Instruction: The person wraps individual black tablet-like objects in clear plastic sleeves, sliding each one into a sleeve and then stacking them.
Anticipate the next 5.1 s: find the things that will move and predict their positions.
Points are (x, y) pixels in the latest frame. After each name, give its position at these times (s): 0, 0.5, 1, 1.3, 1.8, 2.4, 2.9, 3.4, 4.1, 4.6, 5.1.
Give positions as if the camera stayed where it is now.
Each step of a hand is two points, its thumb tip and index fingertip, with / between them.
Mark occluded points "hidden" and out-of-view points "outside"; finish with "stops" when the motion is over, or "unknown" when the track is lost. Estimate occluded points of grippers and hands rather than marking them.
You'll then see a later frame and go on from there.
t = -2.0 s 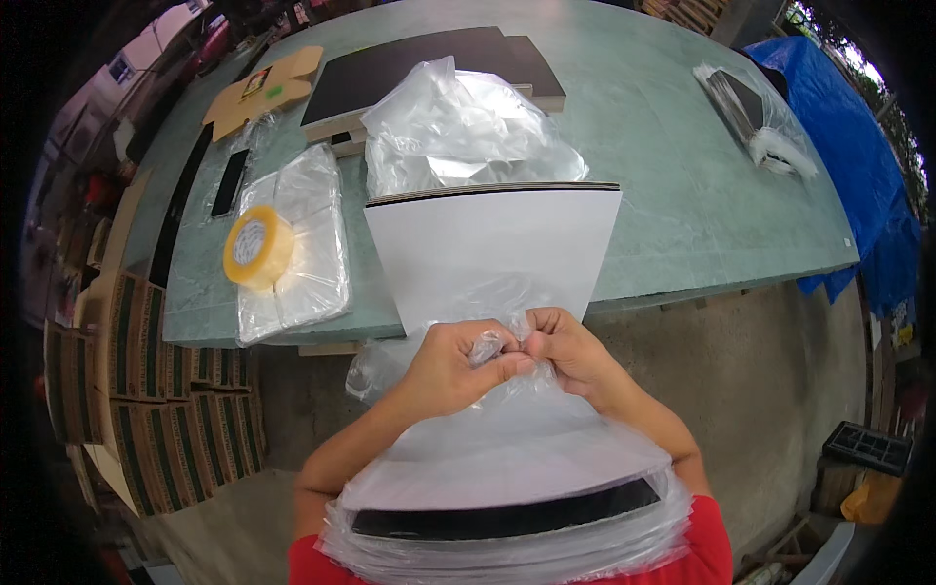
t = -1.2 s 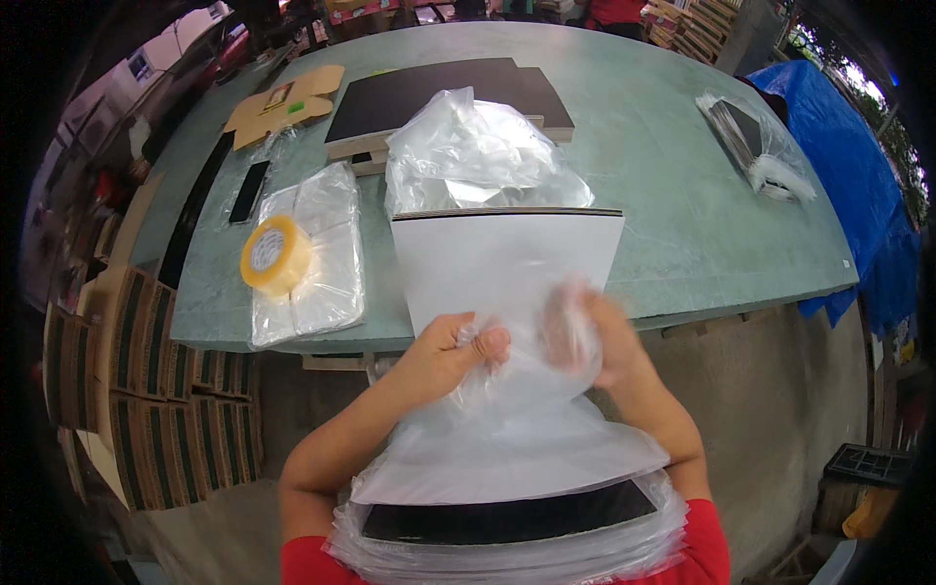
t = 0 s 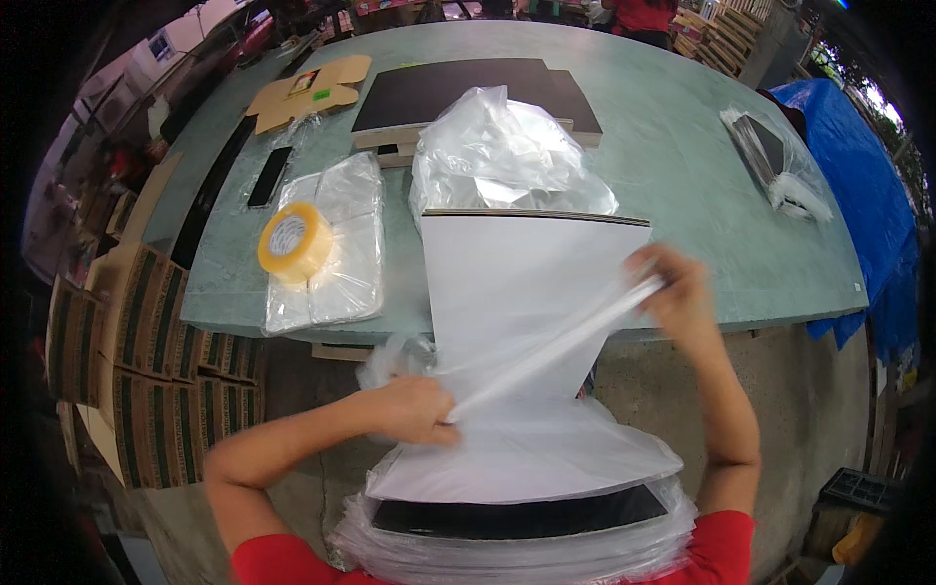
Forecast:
black and white board: (524, 300) (534, 313) (530, 452) (511, 462) stops
clear plastic sleeve: (548, 355) (537, 276) (536, 464) (510, 471) stops
clear plastic sleeve: (395, 363) (395, 363) (395, 363) (330, 375) (370, 397) (521, 389) (574, 365) (595, 344) (551, 377) (502, 341) (492, 284)
left hand: (416, 384)/(409, 382) (393, 275)/(425, 228) (442, 388)/(445, 386) (447, 403)/(453, 380) (549, 344)/(540, 347) (512, 343)/(508, 281) (558, 355)/(545, 348) (563, 399)/(551, 376) (512, 399)/(509, 406) (431, 339)/(435, 315) (378, 253)/(372, 250)
right hand: (636, 295)/(629, 271) (673, 289)/(660, 253) (586, 408)/(583, 402) (634, 380)/(626, 391) (542, 388)/(537, 377) (558, 360)/(543, 322) (555, 332)/(553, 345) (624, 367)/(613, 343) (567, 427)/(567, 383) (613, 396)/(615, 395) (642, 306)/(630, 277)

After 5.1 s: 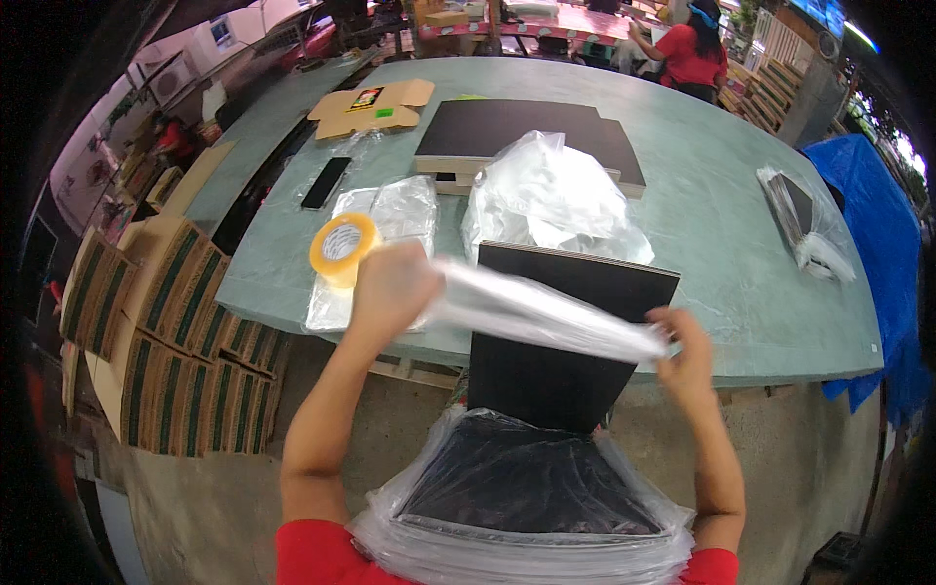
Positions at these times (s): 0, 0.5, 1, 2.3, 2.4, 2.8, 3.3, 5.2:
black and white board: (559, 339) (542, 342) (549, 358) (554, 465) stops
clear plastic sleeve: (544, 312) (553, 310) (579, 329) (555, 459) stops
clear plastic sleeve: hidden hidden hidden hidden hidden (565, 198) (451, 371) (569, 381)
left hand: (429, 273)/(423, 269) (439, 307)/(482, 264) (473, 312)/(495, 274) (523, 361)/(529, 349) (569, 239)/(571, 228) (567, 205)/(563, 187) (489, 442)/(491, 430) (582, 418)/(574, 395)
right hand: (663, 348)/(654, 320) (682, 325)/(674, 272) (704, 334)/(706, 315) (645, 479)/(620, 474) (755, 524)/(757, 539) (749, 580)/outside (573, 417)/(578, 364) (635, 373)/(638, 350)

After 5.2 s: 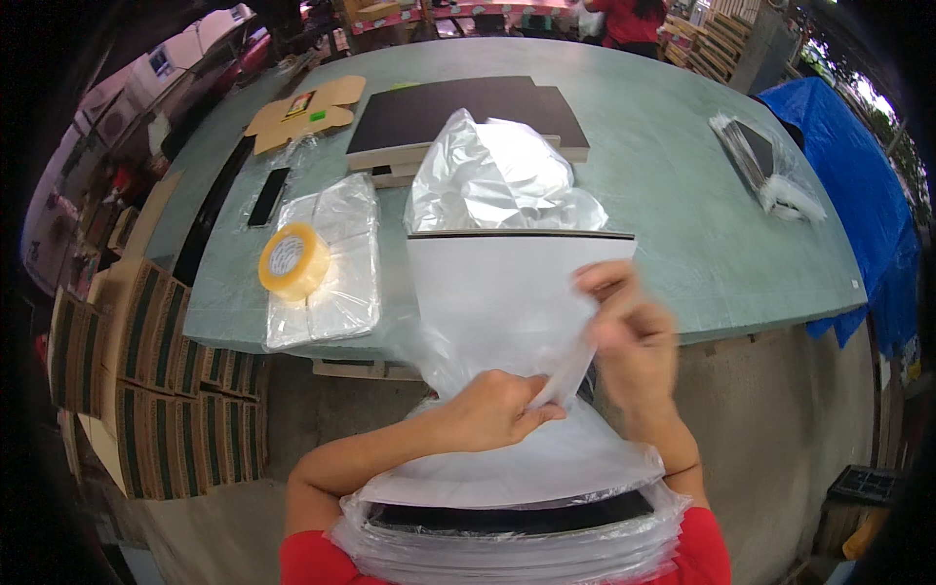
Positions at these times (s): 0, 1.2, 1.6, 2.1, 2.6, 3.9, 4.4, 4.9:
black and white board: (515, 307) (515, 307) (515, 307) (521, 318) (521, 427) (530, 456) stops
clear plastic sleeve: (526, 366) (528, 347) (515, 337) (529, 276) (527, 428) (529, 462) stops
left hand: (549, 401)/(538, 378) (438, 378)/(441, 359) (427, 389)/(421, 386) (390, 279)/(413, 242) (432, 401)/(439, 396) (532, 170)/(527, 162) (521, 172)/(524, 167) (505, 135)/(497, 131)
right hand: (590, 354)/(591, 328) (603, 379)/(608, 355) (626, 351)/(618, 338) (657, 292)/(645, 250) (579, 411)/(576, 407) (521, 437)/(499, 429) stops

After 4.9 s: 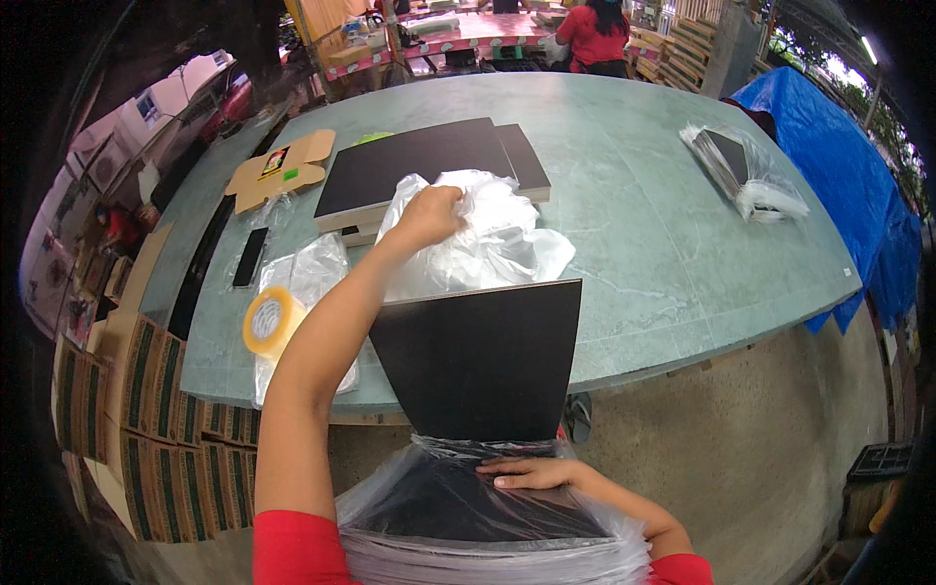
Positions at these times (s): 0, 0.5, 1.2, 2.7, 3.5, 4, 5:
clear plastic sleeve: (468, 227) (396, 432) (460, 379) (471, 432) (437, 391) (455, 455) (440, 340)
left hand: (451, 189)/(444, 185) (430, 432)/(401, 440) (402, 409)/(416, 421) (478, 429)/(476, 423) (447, 442)/(436, 416) (429, 420)/(437, 444) (323, 333)/(314, 302)
right hand: (494, 484)/(477, 473) (484, 462)/(475, 433) (518, 378)/(516, 383) (494, 414)/(496, 420) (506, 442)/(505, 414) (485, 510)/(479, 513) (577, 341)/(553, 298)

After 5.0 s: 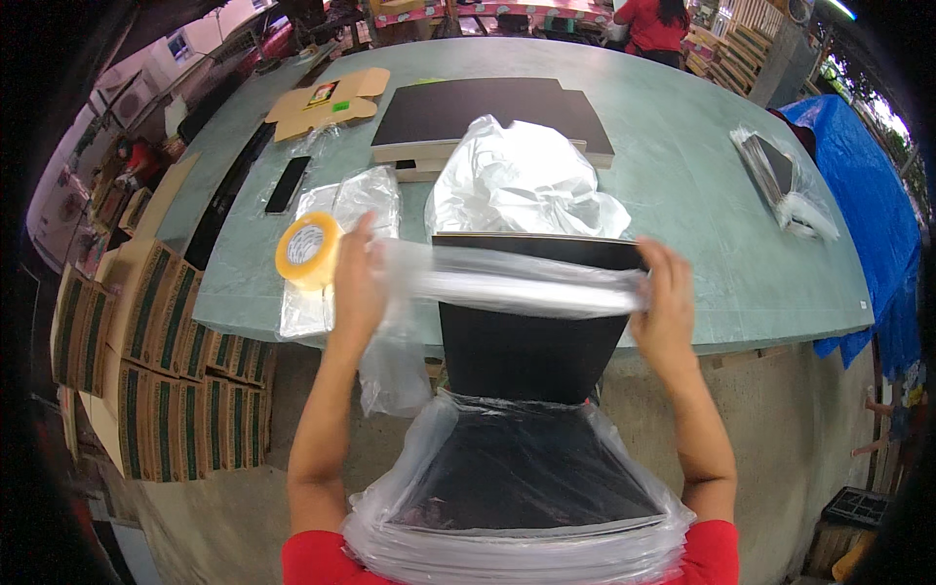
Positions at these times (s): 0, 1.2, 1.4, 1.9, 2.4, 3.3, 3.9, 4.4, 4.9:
black and white board: (532, 322) (530, 452) (524, 479) (530, 462) stops
black and white board: hidden (543, 309) (543, 309) (543, 309) (543, 309) (543, 309) (543, 309) (543, 309) (548, 331)
clear plastic sleeve: (512, 281) (526, 446) (524, 472) (531, 457) stops
clear plastic sleeve: (392, 369) (392, 369) (392, 369) (544, 338) (548, 367) (567, 344) (491, 400) (574, 337) (579, 298)
left hand: (383, 259)/(380, 224) (425, 466)/(448, 455) (483, 455)/(493, 443) (527, 328)/(535, 318) (521, 356)/(515, 343) (553, 373)/(557, 357) (428, 341)/(446, 311) (424, 378)/(415, 372) (386, 269)/(408, 232)
right hand: (642, 303)/(631, 255) (663, 438)/(632, 442) (557, 465)/(535, 449) (545, 368)/(538, 360) (573, 357)/(567, 354) (578, 369)/(574, 349) (544, 448)/(537, 426) (641, 303)/(642, 280) (633, 283)/(628, 247)

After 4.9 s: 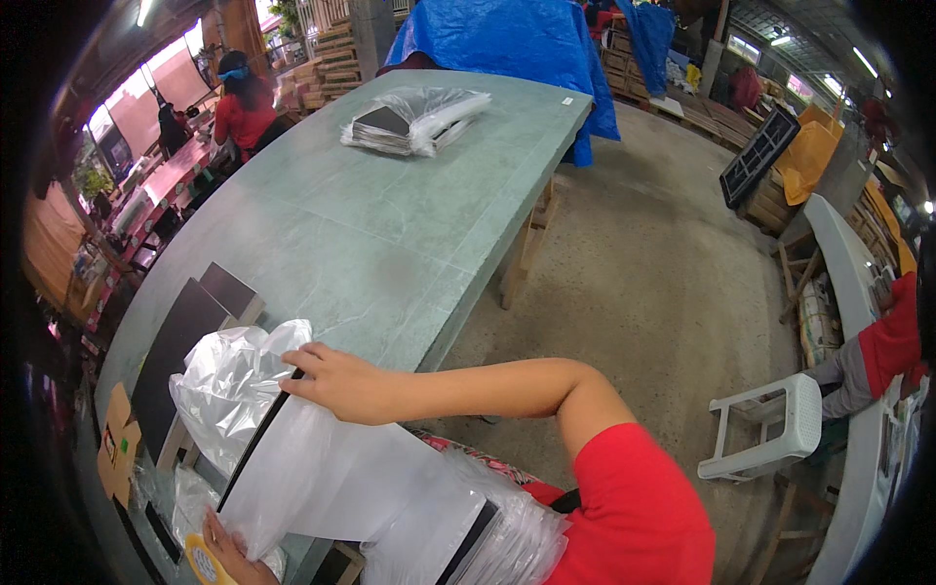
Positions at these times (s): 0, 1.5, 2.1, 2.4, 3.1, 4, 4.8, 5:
black and white board: (325, 475) (435, 542) stops
clear plastic sleeve: (278, 468) (439, 546) stops
clear plastic sleeve: hidden hidden (234, 372) (236, 377) (231, 367) (310, 536) (320, 486) (316, 473)
left hand: (226, 545)/(204, 516) (347, 518)/(343, 513) (251, 363)/(247, 358) (256, 375)/(253, 366) (190, 334)/(189, 337) (338, 545)/(328, 530) (322, 536)/(295, 523) (351, 498)/(328, 482)
right hand: (317, 392)/(282, 381) (435, 508)/(434, 501) (424, 503)/(432, 500) (422, 506)/(430, 502) (430, 503)/(430, 501) (361, 539)/(317, 508) (342, 461)/(340, 459) (335, 482)/(327, 474)

